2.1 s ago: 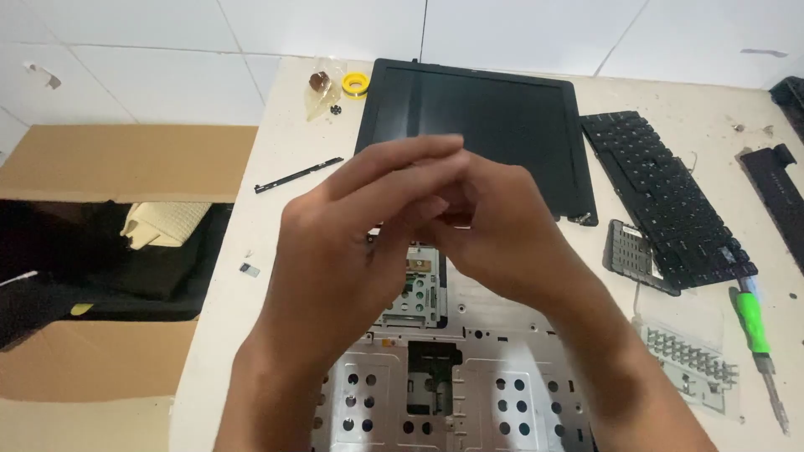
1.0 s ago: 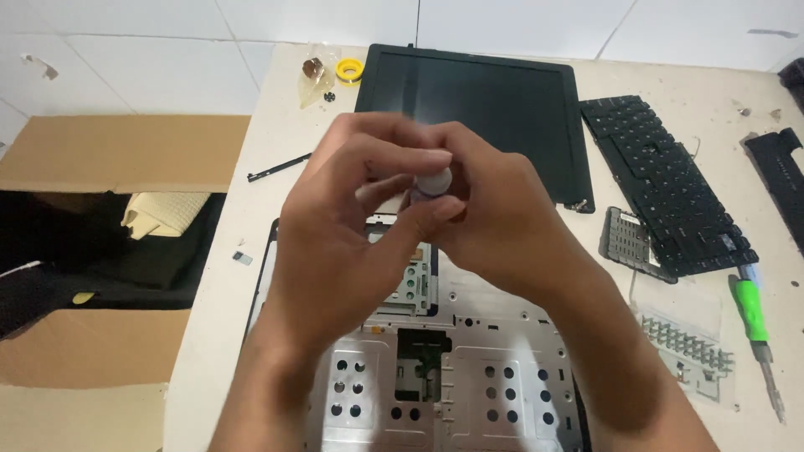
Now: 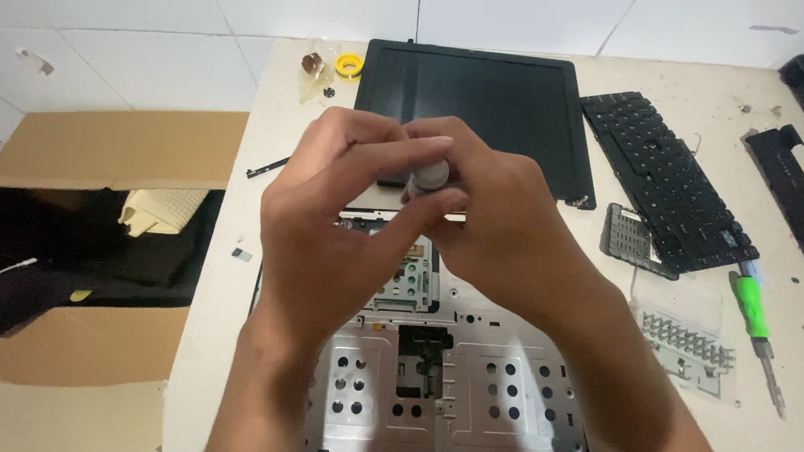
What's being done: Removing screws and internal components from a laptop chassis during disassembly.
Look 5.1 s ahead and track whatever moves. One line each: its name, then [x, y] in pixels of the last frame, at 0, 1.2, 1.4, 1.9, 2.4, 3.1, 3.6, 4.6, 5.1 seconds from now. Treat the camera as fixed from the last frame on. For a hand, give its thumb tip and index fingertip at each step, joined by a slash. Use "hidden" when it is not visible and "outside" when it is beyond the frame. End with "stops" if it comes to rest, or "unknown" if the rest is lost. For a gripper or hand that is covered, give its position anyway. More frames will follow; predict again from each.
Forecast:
blue and grey screwdriver: [427, 180] [422, 168] [409, 171] [466, 168] [492, 156] [604, 125] [471, 147] [440, 157] [413, 151]
left hand: [459, 191]/[441, 143] [415, 176]/[423, 141] [454, 181]/[419, 137] [333, 191]/[360, 166] [404, 239]/[399, 216] [351, 220]/[368, 238] [349, 238]/[356, 246] [350, 242]/[354, 250] [354, 223]/[364, 237]
right hand: [436, 214]/[405, 145] [411, 213]/[420, 166] [398, 225]/[406, 177] [445, 203]/[444, 142] [462, 190]/[478, 114] [607, 111]/[619, 83] [452, 168]/[483, 109] [415, 179]/[441, 123] [390, 185]/[405, 133]

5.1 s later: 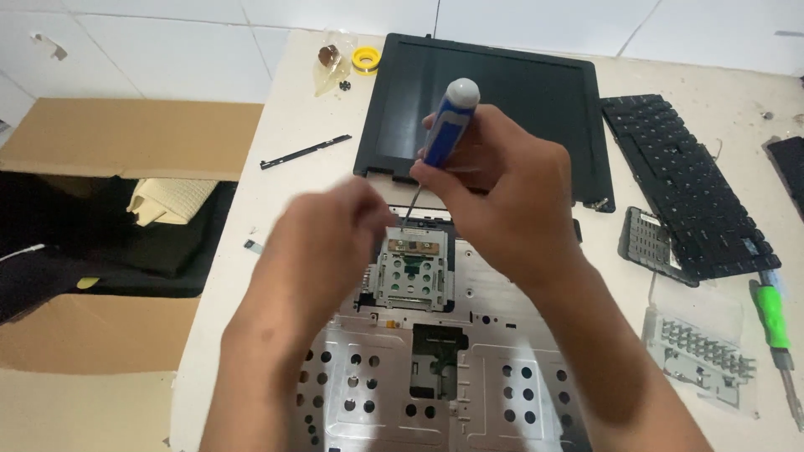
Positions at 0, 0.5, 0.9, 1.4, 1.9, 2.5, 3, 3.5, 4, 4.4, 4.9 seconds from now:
blue and grey screwdriver: [440, 144] [432, 152] [466, 201] [490, 201] [493, 174] [517, 152] [491, 153] [484, 156] [479, 152] [434, 153] [392, 142]
left hand: [373, 218]/[383, 233] [534, 310]/[535, 311] [658, 360]/[666, 360] [603, 328]/[599, 327] [526, 425]/[508, 358] [428, 285]/[380, 221] [428, 285]/[385, 223] [431, 285]/[386, 225] [432, 281]/[386, 220] [392, 216]/[375, 171] [397, 152]/[394, 100]
right hand: [414, 179]/[433, 126] [414, 192]/[434, 146] [459, 236]/[476, 193] [483, 248]/[494, 205] [483, 220]/[492, 164] [498, 160]/[506, 137] [478, 161]/[487, 136] [474, 160]/[484, 139] [459, 164]/[472, 135] [399, 187]/[423, 172] [384, 184]/[384, 172]

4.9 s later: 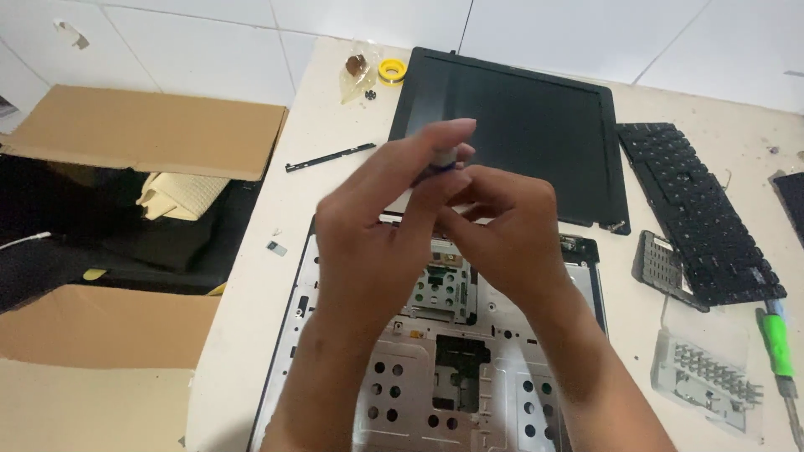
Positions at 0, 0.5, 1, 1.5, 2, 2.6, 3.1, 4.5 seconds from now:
blue and grey screwdriver: [442, 163] [496, 171] [486, 172] [476, 173] [473, 161] [469, 156] [460, 189] [464, 186]
left hand: [452, 174]/[461, 126] [478, 178]/[516, 144] [502, 182]/[524, 144] [511, 172]/[519, 131] [490, 174]/[504, 135] [493, 171]/[495, 132] [468, 169]/[484, 145] [499, 188]/[508, 159]
right hand: [426, 201]/[426, 190] [454, 201]/[450, 215] [464, 204]/[458, 188] [445, 206]/[444, 200] [448, 212]/[439, 187] [440, 220]/[440, 183] [440, 214]/[428, 194] [452, 219]/[449, 195]

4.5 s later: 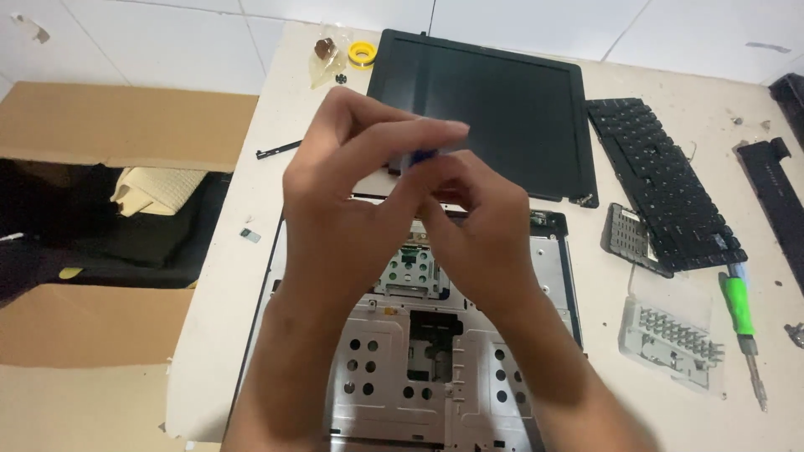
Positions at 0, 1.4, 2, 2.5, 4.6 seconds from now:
blue and grey screwdriver: [421, 157] [424, 154] [424, 148] [436, 144] outside
left hand: [451, 155]/[454, 125] [453, 162]/[444, 119] [414, 147]/[432, 108] [421, 144]/[443, 115] [570, 327]/[586, 311]
right hand: [414, 192]/[410, 169] [408, 190]/[441, 131] [405, 190]/[430, 128] [417, 195]/[424, 138] outside

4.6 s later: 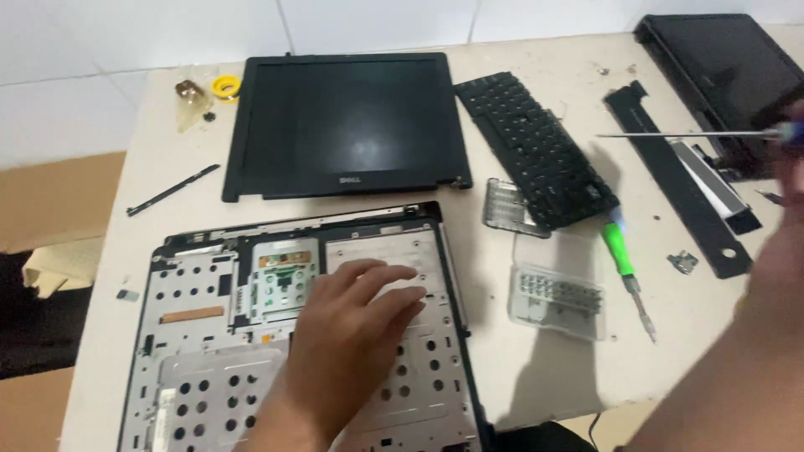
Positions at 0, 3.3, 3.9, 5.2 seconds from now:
blue and grey screwdriver: [754, 134] [550, 143] [313, 198] [255, 234]
left hand: [416, 310]/[424, 292] [272, 241]/[279, 238] [287, 312]/[289, 257] [180, 235]/[193, 189]
right hand: [795, 159]/outside [566, 139]/[562, 109] [293, 201]/[305, 152] [222, 277]/[240, 224]

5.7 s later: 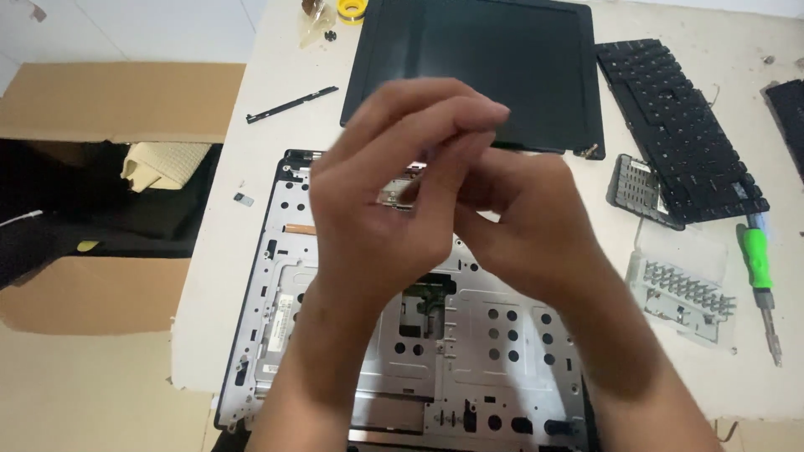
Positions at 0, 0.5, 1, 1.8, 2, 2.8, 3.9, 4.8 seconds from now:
blue and grey screwdriver: [455, 158] [457, 154] [460, 151] [462, 158] [451, 164] [454, 172] [457, 159] [474, 145]
left hand: [469, 134]/[490, 112] [488, 148]/[527, 117] [480, 165]/[500, 128] [473, 169]/[498, 106] [491, 179]/[474, 131] [489, 188]/[490, 120] [452, 172]/[481, 116] [409, 271]/[411, 228]
right hand: [432, 203]/[421, 181] [448, 203]/[466, 127] [428, 219]/[452, 132] [422, 227]/[437, 139] [423, 220]/[449, 137] [427, 226]/[442, 138] [436, 227]/[439, 133] [443, 197]/[475, 93]

